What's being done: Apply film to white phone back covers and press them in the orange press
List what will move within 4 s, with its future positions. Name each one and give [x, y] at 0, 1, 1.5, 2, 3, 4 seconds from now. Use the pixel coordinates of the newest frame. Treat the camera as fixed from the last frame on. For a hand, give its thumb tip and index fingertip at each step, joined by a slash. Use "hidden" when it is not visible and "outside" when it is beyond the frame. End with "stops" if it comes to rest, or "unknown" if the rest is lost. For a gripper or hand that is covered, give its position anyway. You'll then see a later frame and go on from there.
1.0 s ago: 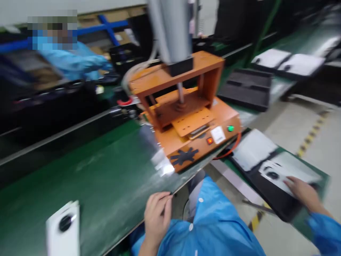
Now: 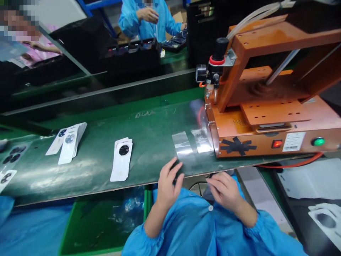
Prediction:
white phone back cover: [121, 161] [121, 161] [121, 161] [122, 156] [177, 165] [177, 164]
clear film sheet: [183, 146] [182, 145] [189, 145] [192, 144] stops
left hand: [181, 173]/[182, 161] [183, 158]/[185, 156] [194, 165]/[189, 148] [125, 160]/[110, 160] [186, 186]/[178, 172] [185, 184]/[177, 170]
right hand: [212, 183]/[206, 181] [185, 157]/[186, 157] [202, 171]/[199, 169] [191, 169]/[191, 169] [174, 148]/[176, 151] [171, 150]/[172, 153]

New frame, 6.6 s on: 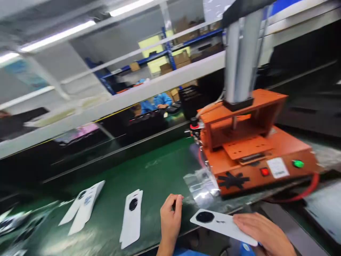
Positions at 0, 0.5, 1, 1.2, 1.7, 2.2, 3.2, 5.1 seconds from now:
white phone back cover: [253, 159] [253, 159] [246, 148] [250, 142] [244, 149] [241, 232] [249, 207] outside
white phone back cover: [223, 225] [302, 215] [299, 188] [282, 170] [249, 164] [244, 150] [249, 155] [249, 155]
left hand: [180, 196]/[183, 202] [237, 165]/[233, 164] [244, 143]/[238, 144] [241, 136]/[237, 138] [245, 152]/[242, 157] [237, 227]/[235, 238] [244, 214]/[243, 221] [201, 219]/[200, 203]
right hand: [252, 242]/[239, 231] outside [332, 222]/[325, 210] [302, 194]/[295, 184] [263, 158]/[253, 154] [247, 154]/[241, 151] [314, 184]/[304, 167] unknown

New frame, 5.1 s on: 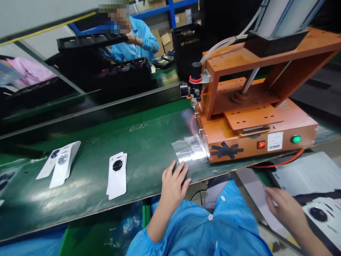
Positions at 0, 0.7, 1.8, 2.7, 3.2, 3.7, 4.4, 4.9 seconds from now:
white phone back cover: [117, 176] [117, 176] [117, 176] [109, 176] [171, 175] [173, 174] [168, 174] [169, 174]
clear film sheet: [184, 153] [172, 152] [179, 155] [175, 155] stops
left hand: [187, 180]/[188, 168] [177, 164]/[175, 159] [187, 168]/[178, 149] [103, 180]/[99, 177] [174, 185]/[169, 173] [183, 196]/[172, 180] [186, 191]/[173, 177] [186, 191]/[173, 178]

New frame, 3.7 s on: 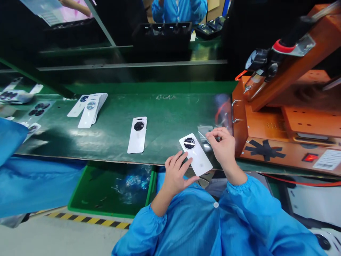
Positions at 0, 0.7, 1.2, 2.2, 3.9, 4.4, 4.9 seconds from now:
white phone back cover: [319, 139] [319, 139] [319, 139] [319, 139] [319, 139] outside outside
white phone back cover: [196, 154] [192, 153] [193, 153] [195, 152] outside outside outside
left hand: [199, 178]/[192, 160] [203, 174]/[193, 158] [203, 174]/[193, 158] [201, 174]/[193, 159] [302, 141]/[276, 135] outside/[336, 116] outside/[339, 120]
right hand: [208, 134]/[206, 137] [189, 139]/[188, 142] [192, 138]/[191, 141] [211, 169]/[200, 158] outside outside outside

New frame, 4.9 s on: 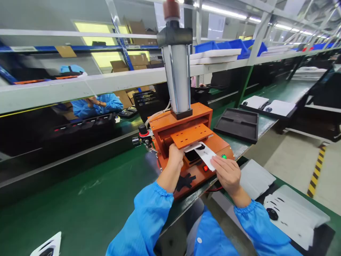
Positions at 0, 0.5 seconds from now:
white phone back cover: [192, 147] [185, 226]
white phone back cover: [208, 156] [190, 152]
left hand: [187, 142]/[190, 146] [181, 223]/[185, 222]
right hand: [217, 167]/[210, 162] [194, 154]/[189, 153]

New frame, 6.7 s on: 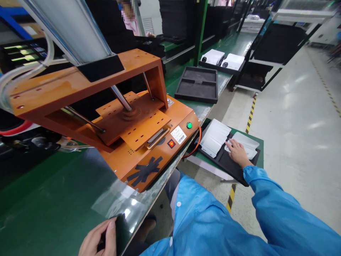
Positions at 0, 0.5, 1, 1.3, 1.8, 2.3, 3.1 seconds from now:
clear film sheet: [115, 203] [115, 203] [115, 203] [111, 199] [97, 209] [98, 214] [84, 229]
right hand: [232, 151]/[228, 143] [233, 149]/[229, 143] [202, 169]/[198, 163] [162, 207]/[150, 217] [95, 208]/[96, 207] [89, 218]/[95, 215] [95, 249]/[104, 243]

